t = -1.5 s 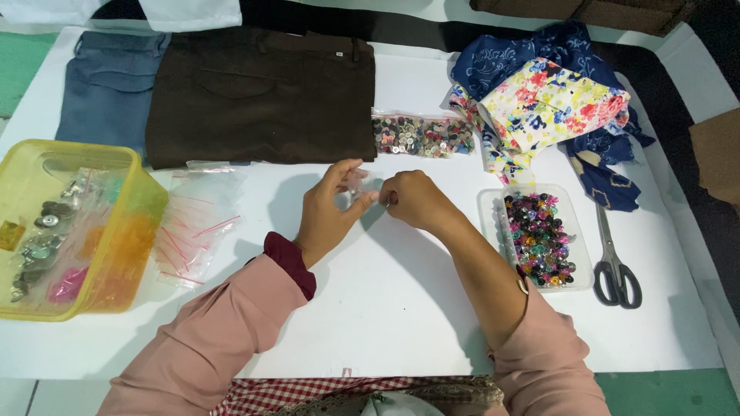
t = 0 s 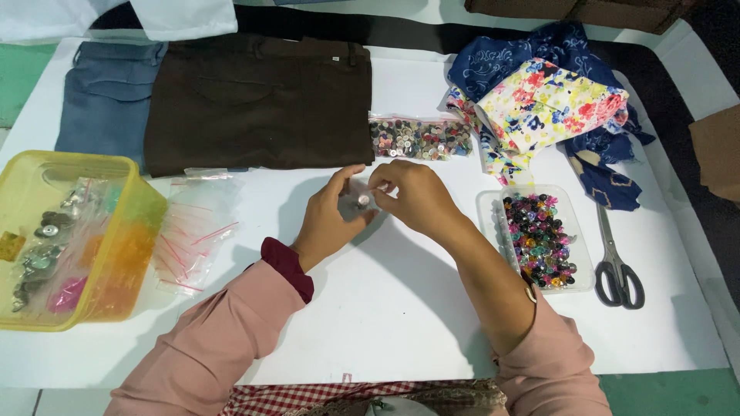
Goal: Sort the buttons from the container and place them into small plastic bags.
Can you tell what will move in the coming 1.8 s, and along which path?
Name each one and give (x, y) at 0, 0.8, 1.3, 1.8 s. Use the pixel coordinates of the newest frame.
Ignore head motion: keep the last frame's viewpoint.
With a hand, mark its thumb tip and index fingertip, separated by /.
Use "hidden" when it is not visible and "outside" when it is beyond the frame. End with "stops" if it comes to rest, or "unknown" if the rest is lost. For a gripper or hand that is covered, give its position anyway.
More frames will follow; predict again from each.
small clear plastic bag with buttons: (360, 198) (250, 243) (71, 191) (103, 192)
left hand: (373, 214)/(361, 170) (228, 228)/(225, 219) (51, 196)/(16, 188) (80, 198)/(86, 195)
right hand: (380, 194)/(373, 188) (262, 248)/(267, 245) (87, 200)/(63, 156) (114, 182)/(103, 186)

